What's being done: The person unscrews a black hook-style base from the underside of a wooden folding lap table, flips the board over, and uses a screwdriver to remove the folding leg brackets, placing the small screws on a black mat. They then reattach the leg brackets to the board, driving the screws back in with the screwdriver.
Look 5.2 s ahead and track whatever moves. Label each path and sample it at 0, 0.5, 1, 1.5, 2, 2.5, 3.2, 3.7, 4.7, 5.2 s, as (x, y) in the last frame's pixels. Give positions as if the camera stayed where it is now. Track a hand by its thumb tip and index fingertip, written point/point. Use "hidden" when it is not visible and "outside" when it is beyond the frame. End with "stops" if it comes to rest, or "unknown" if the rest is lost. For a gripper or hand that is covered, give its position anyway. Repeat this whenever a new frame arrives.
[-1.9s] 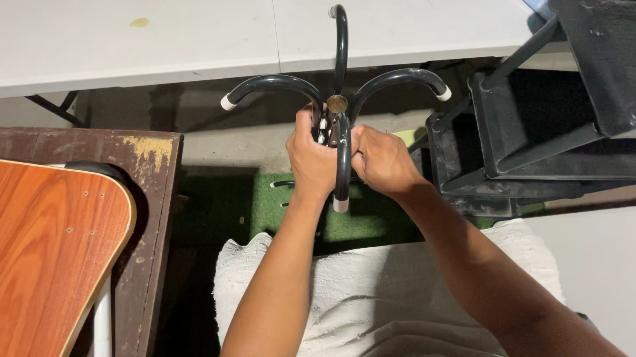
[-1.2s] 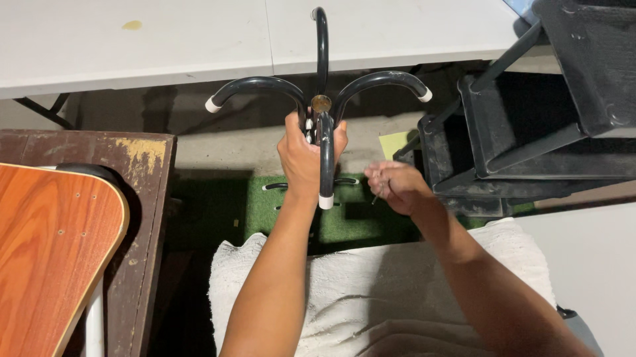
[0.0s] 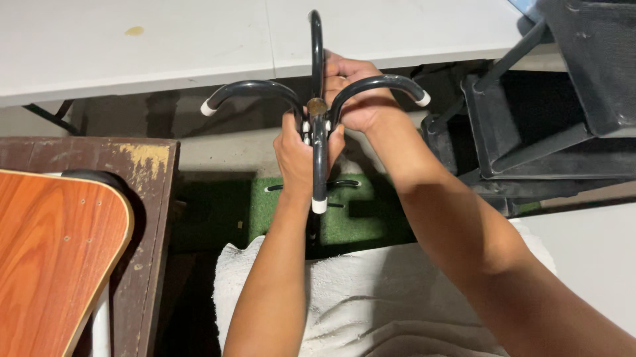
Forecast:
right hand: (327, 64)/(317, 52) (328, 67)/(323, 64) (364, 139)/(356, 135) (349, 126)/(349, 117) (343, 130)/(348, 123) (344, 126)/(345, 134) (346, 119)/(344, 127) (348, 114)/(348, 130) (358, 118)/(353, 123) (354, 99)/(347, 109)

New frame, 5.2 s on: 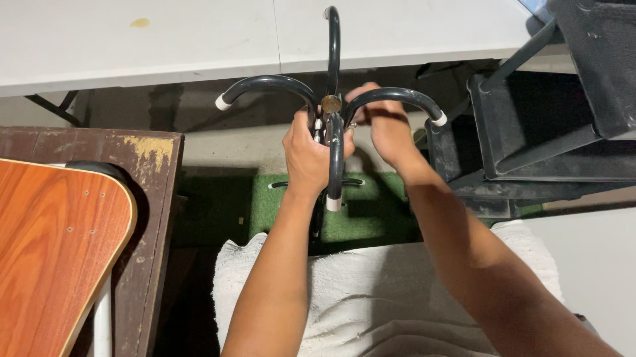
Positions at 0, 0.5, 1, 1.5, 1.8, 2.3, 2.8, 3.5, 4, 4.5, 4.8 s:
metal Allen key: (355, 124) (354, 122) (353, 124) (356, 126) (359, 129) (357, 127) (366, 135) (365, 133) (360, 130) (364, 116) (365, 131)
right hand: (359, 97)/(352, 107) (357, 85)/(351, 94) (373, 122)/(367, 115) (363, 124)/(354, 122) (371, 118)/(360, 117) (363, 122)/(360, 115) (366, 160)/(364, 139) (371, 155)/(360, 150) (373, 155)/(357, 136) (370, 141)/(357, 111) (377, 176)/(360, 151)

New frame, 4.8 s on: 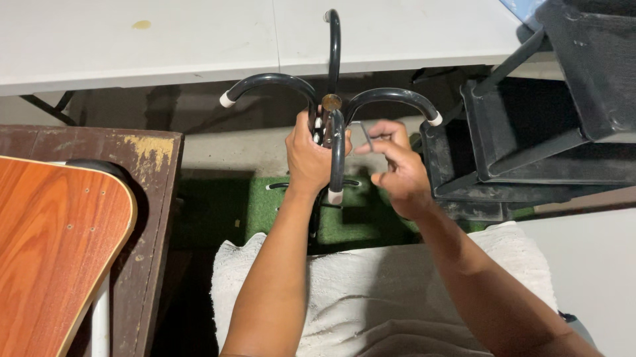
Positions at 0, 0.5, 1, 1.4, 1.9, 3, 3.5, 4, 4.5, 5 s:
black metal hook stand: (331, 116) (332, 116) (327, 119) (331, 118) (330, 119) (353, 120) (457, 117) (462, 122) (440, 123) (440, 123)
metal Allen key: (366, 135) (358, 136) (357, 123) (359, 121) (353, 124) (399, 139) hidden hidden hidden outside
left hand: (349, 131)/(324, 113) (349, 131)/(324, 111) (344, 141)/(329, 122) (344, 138)/(333, 117) (345, 141)/(334, 124) (362, 142)/(349, 124) (452, 138)/(438, 118) (454, 156)/(434, 114) (405, 169)/(373, 127) (377, 140)/(349, 110)
right hand: (377, 179)/(360, 154) (358, 165)/(348, 141) (368, 119)/(369, 109) (364, 103)/(364, 83) (348, 131)/(362, 123) (397, 112)/(386, 122) (459, 148)/(449, 146) (502, 160)/(492, 166) (464, 126)/(462, 123) (394, 59)/(386, 55)

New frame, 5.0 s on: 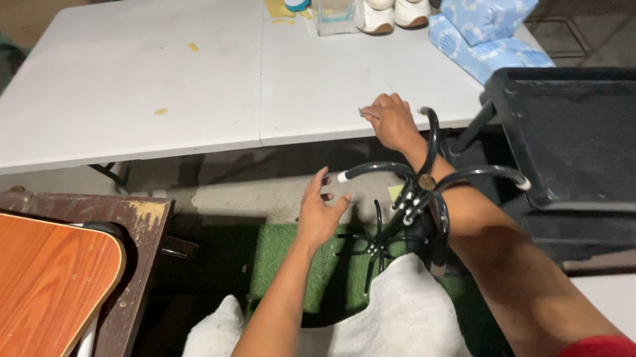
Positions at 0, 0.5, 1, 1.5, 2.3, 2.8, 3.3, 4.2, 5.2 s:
metal Allen key: (364, 112) outside outside outside outside outside outside outside hidden
wooden lap table board: (50, 283) (50, 283) (50, 283) (50, 283) outside outside outside outside outside
orange and black screwdriver: hidden hidden hidden hidden outside (98, 343) (68, 162) (148, 113) (560, 302)
left hand: (348, 198)/(325, 169) (225, 292)/(200, 262) outside outside outside outside outside outside (143, 320)/(143, 280)
right hand: (369, 118)/(362, 115) (439, 189)/(445, 193) (174, 346)/(175, 323) outside outside (192, 318)/(194, 323) (70, 182)/(107, 188) (124, 80)/(142, 120) (524, 316)/(538, 328)

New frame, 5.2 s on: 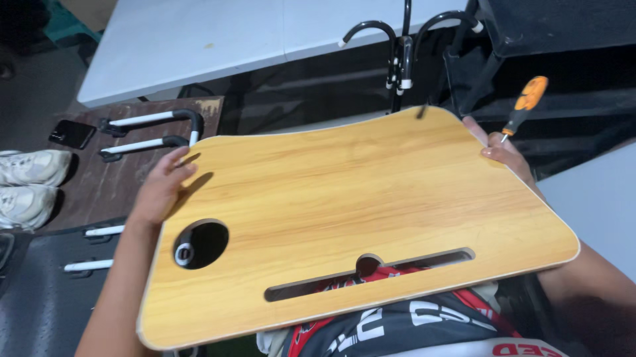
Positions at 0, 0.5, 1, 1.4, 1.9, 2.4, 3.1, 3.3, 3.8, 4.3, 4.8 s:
wooden lap table board: (348, 218) (386, 201) (378, 167) (388, 188) (378, 195) (336, 197) (299, 197) stops
orange and black screwdriver: (511, 129) (544, 138) (584, 129) (559, 143) (518, 145) (365, 161) (152, 174) (174, 142) (361, 103) (367, 145) (338, 177)
white and black U-shaped folding leg: (171, 145) (171, 145) (171, 145) (171, 145) (171, 145) (171, 145) (141, 157) (166, 137) (334, 109) (347, 154) (317, 185)
left hand: (193, 165)/(191, 149) (198, 161)/(212, 146) (183, 142)/(194, 156) (238, 149)/(234, 169) (245, 169)/(249, 169) (258, 192)/(243, 185) (146, 214)/(138, 222) (158, 207)/(156, 210) (221, 215)/(212, 193) (260, 259)/(252, 247) (243, 277)/(236, 261)
right hand: (486, 150)/(496, 157) (528, 151)/(518, 143) (552, 147)/(544, 154) (538, 157)/(531, 163) (508, 154)/(507, 165) (375, 168)/(379, 165) (152, 185)/(165, 186) (156, 165)/(164, 163) (349, 121)/(342, 118) (361, 163)/(351, 158) (336, 193)/(335, 193)

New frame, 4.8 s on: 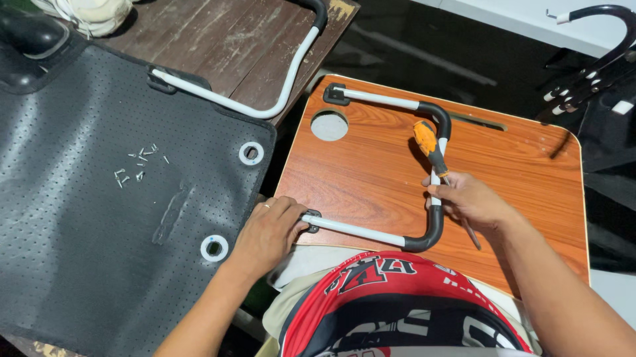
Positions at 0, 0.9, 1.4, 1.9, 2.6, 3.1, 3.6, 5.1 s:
orange and black screwdriver: (441, 171) (440, 150) (346, 124) (332, 222) (326, 200) stops
white and black U-shaped folding leg: (437, 174) (417, 173) (403, 154) (413, 167) stops
small silver screw: hidden hidden hidden hidden (264, 224) (277, 219) hidden hidden
left hand: (305, 228)/(304, 209) (283, 229)/(274, 211) (170, 173)/(159, 176) (161, 180)/(158, 181) (263, 228)/(263, 221) (276, 227)/(275, 217) (279, 230)/(279, 220) (278, 229)/(279, 219)
right hand: (430, 187)/(424, 185) (430, 168)/(440, 172) (336, 142)/(332, 124) (327, 247)/(329, 223) (320, 229)/(328, 210) (319, 228)/(321, 208) stops

